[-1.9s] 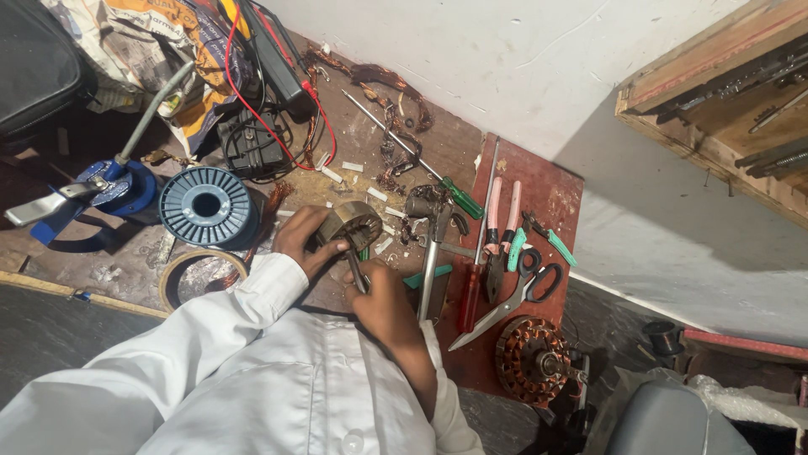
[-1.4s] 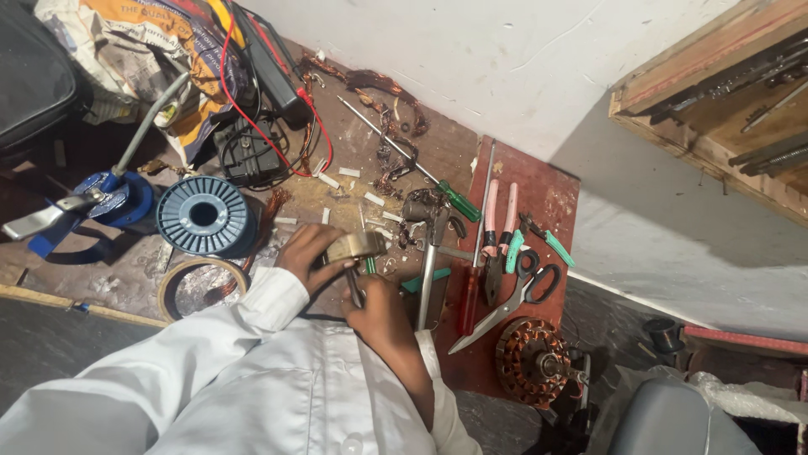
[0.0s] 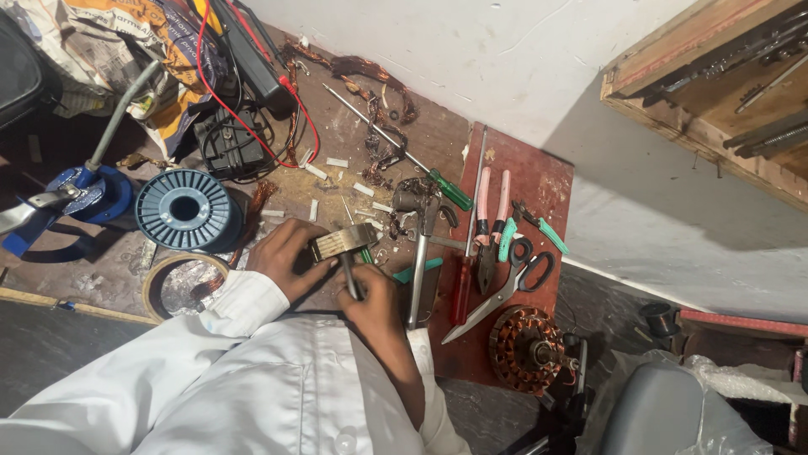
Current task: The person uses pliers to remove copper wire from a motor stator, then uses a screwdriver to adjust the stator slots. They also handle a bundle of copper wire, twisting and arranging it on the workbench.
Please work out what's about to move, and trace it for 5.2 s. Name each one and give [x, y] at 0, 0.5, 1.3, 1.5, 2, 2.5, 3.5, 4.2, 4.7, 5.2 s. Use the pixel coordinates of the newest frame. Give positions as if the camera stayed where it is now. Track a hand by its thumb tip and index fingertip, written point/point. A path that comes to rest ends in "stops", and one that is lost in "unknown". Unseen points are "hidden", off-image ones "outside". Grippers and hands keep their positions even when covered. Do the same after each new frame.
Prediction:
slotted metal stator core: [343, 241] [348, 241] [354, 238] [349, 240] [348, 236] [367, 242] [448, 161] [455, 156] stops
bare metal cutting pliers: [350, 274] [357, 279] [379, 257] [374, 258] [376, 252] [378, 256] [384, 269] [384, 269] [384, 269] [378, 281]
small green screwdriver: [364, 250] [364, 250] [364, 250] [364, 250] [364, 250] [364, 250] [364, 250] [364, 250] [356, 240] [325, 232]
left hand: [329, 264]/[321, 234] [341, 269]/[335, 234] [339, 227]/[331, 239] [335, 224]/[331, 232] [330, 222]/[323, 236] [322, 214]/[338, 225] [369, 256]/[361, 226] [328, 251]/[341, 225] [344, 274]/[376, 250] [346, 280]/[364, 264]
right hand: [344, 289]/[344, 279] [352, 305]/[353, 295] [369, 286]/[385, 268] [368, 290]/[379, 280] [364, 289]/[378, 270] [331, 266]/[393, 211] [434, 182]/[464, 139] [390, 244]/[411, 213] stops

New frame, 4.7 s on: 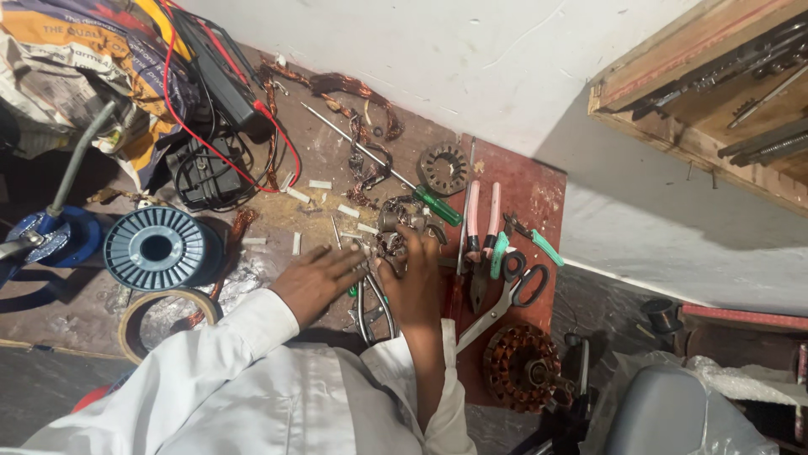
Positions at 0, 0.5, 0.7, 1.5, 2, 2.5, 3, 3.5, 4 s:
bare metal cutting pliers: [371, 297] [364, 308] [360, 311] [358, 285] [363, 265] [400, 244] [402, 241] [386, 252] [393, 255]
small green screwdriver: [345, 259] [313, 252] [295, 256] [292, 258] [298, 262] [305, 265] [305, 265] [318, 273] [323, 270]
left hand: [336, 290]/[367, 265] [339, 296]/[356, 279] [337, 294]/[350, 279] [348, 297]/[349, 270] [357, 272]/[354, 233] [364, 303]/[362, 305] [353, 293]/[357, 287] [302, 279]/[297, 259] [297, 277]/[300, 260]
right hand: [378, 263]/[398, 228] [378, 258]/[395, 228] [375, 256]/[401, 223] [356, 268]/[380, 241] [352, 290]/[350, 295] [375, 285]/[379, 276] [385, 289]/[381, 263] [387, 300]/[371, 282] [375, 286]/[373, 264]

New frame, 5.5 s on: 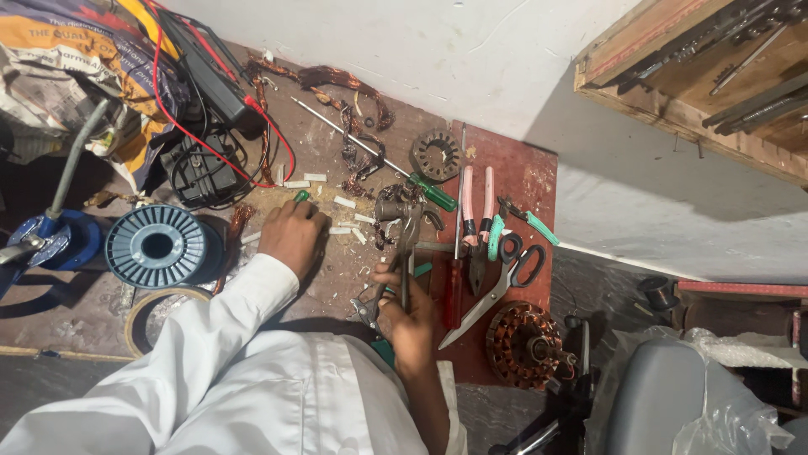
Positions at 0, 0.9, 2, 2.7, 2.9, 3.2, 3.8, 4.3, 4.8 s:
bare metal cutting pliers: [405, 253] [365, 254] [361, 253] [354, 259] [355, 257] [357, 259] [349, 254] [344, 252] [342, 251]
small white insulation strip: hidden [347, 217] [345, 217] [345, 220] [338, 221] [340, 221] [318, 198] stops
left hand: [324, 233]/[322, 226] [338, 228]/[335, 215] [342, 220]/[342, 217] [329, 221]/[358, 212] [326, 221]/[344, 211] [330, 221]/[342, 213] [308, 200]/[315, 195] stops
right hand: [384, 305]/[378, 277] [361, 300]/[346, 271] [369, 293]/[361, 277] [356, 296]/[359, 301] [361, 293]/[361, 300] [362, 297]/[359, 302] [358, 303]/[330, 284] [359, 305]/[334, 288] [353, 293]/[334, 288]

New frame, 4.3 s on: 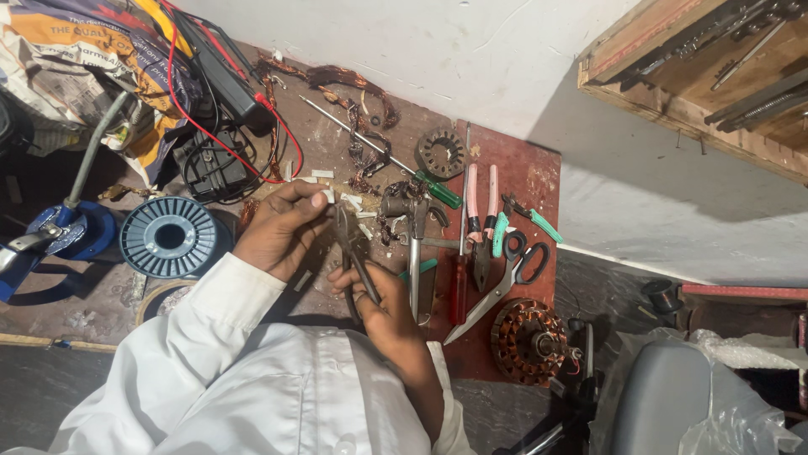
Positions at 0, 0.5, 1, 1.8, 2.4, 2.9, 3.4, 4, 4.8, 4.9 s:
small green screwdriver: [303, 198] [303, 198] [303, 198] [303, 198] [303, 198] [303, 198] [299, 206] [338, 229] stops
blue wire spool: [174, 239] [174, 239] [174, 239] [174, 239] [174, 239] [174, 239] [174, 239] [186, 233] [236, 224] [253, 222]
small white insulation strip: [328, 196] [327, 198] [328, 198] [334, 200] [305, 182] hidden hidden hidden hidden hidden
left hand: [318, 199]/[320, 193] [316, 199]/[319, 191] [318, 202]/[319, 195] [326, 208]/[330, 194] [304, 189]/[295, 177] [315, 226]/[316, 200] [289, 229]/[275, 220] [253, 254]/[205, 188] [278, 243]/[247, 187] [289, 250]/[267, 187]
right hand: [364, 302]/[339, 285] [358, 291]/[339, 285] [361, 289]/[343, 288] [362, 293]/[347, 292] [359, 295]/[348, 285] [358, 288]/[369, 269] [361, 286]/[371, 266] [405, 281]/[432, 265] [404, 269]/[417, 255] [400, 269]/[414, 258]

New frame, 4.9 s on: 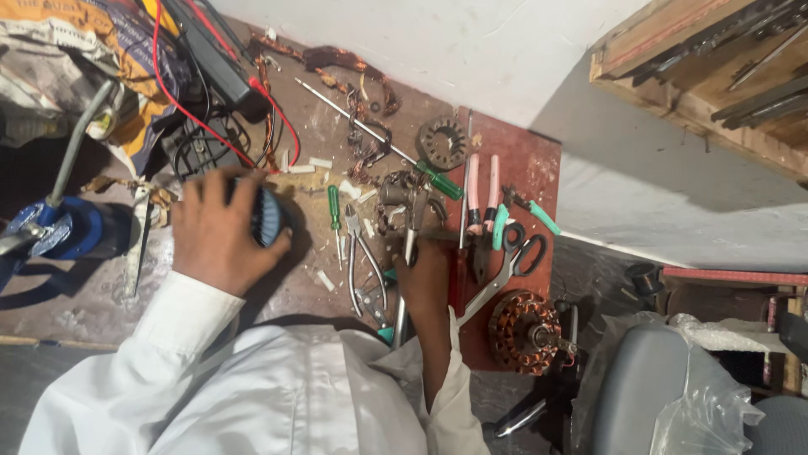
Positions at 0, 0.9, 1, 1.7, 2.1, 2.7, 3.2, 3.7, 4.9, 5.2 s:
blue wire spool: [249, 215] [290, 250] stops
thin twisted copper wire bundle: [244, 210] [244, 210] [248, 218] [238, 200] [259, 162] [232, 181] [251, 209] [260, 188] [215, 229] [215, 229]
thick dark copper wire bundle: [355, 63] [355, 63] [355, 63] [355, 63] [355, 63] [355, 63] [354, 78] [425, 31] [394, 133] [397, 143]
left hand: [284, 240]/[261, 174] [234, 222]/[236, 192] [232, 237]/[225, 217] [237, 222]/[225, 212] [253, 174]/[256, 165] [223, 228]/[214, 200] [249, 256]/[241, 225] [263, 212]/[260, 187] [359, 159]/[353, 168] [317, 137]/[289, 88]
right hand: [396, 256]/[409, 245] [429, 154]/[438, 143] [428, 153]/[437, 143] [362, 194]/[368, 176] [285, 207]/[283, 188] [392, 110]/[389, 104] [379, 93]/[375, 90] [426, 56]/[430, 50] [386, 134]/[385, 129] [394, 138]/[391, 134]

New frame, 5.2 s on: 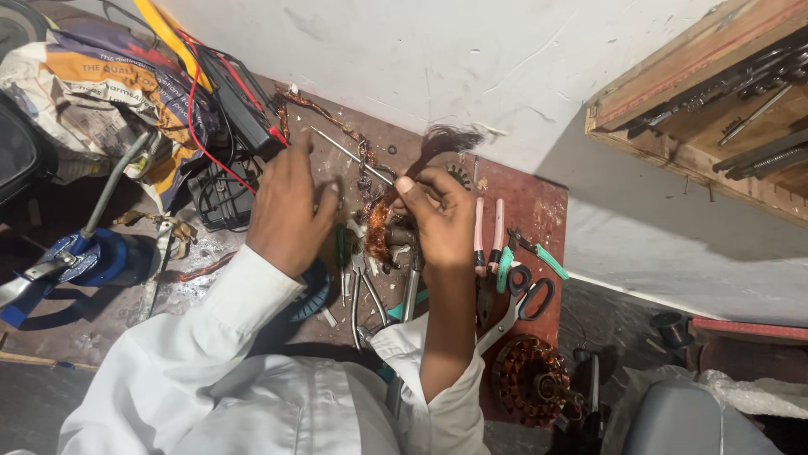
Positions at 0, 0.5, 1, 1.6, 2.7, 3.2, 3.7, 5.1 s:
thick dark copper wire bundle: [398, 187] [389, 191] [390, 262] [405, 342] outside [747, 399] [727, 419] outside
left hand: [328, 179]/[305, 136] [379, 204]/[381, 235] [381, 249]/[395, 255] [401, 284]/[407, 304] [602, 361]/[593, 378] [596, 324]/[589, 295] [587, 334]/[583, 317] [746, 323]/[736, 310]
right hand: [402, 182]/[399, 178] [386, 197]/[382, 190] [409, 220]/[396, 210] [417, 274]/[407, 267] [629, 358]/[611, 327] [623, 314]/[604, 296] [617, 340]/[592, 317] [783, 305]/[749, 287]

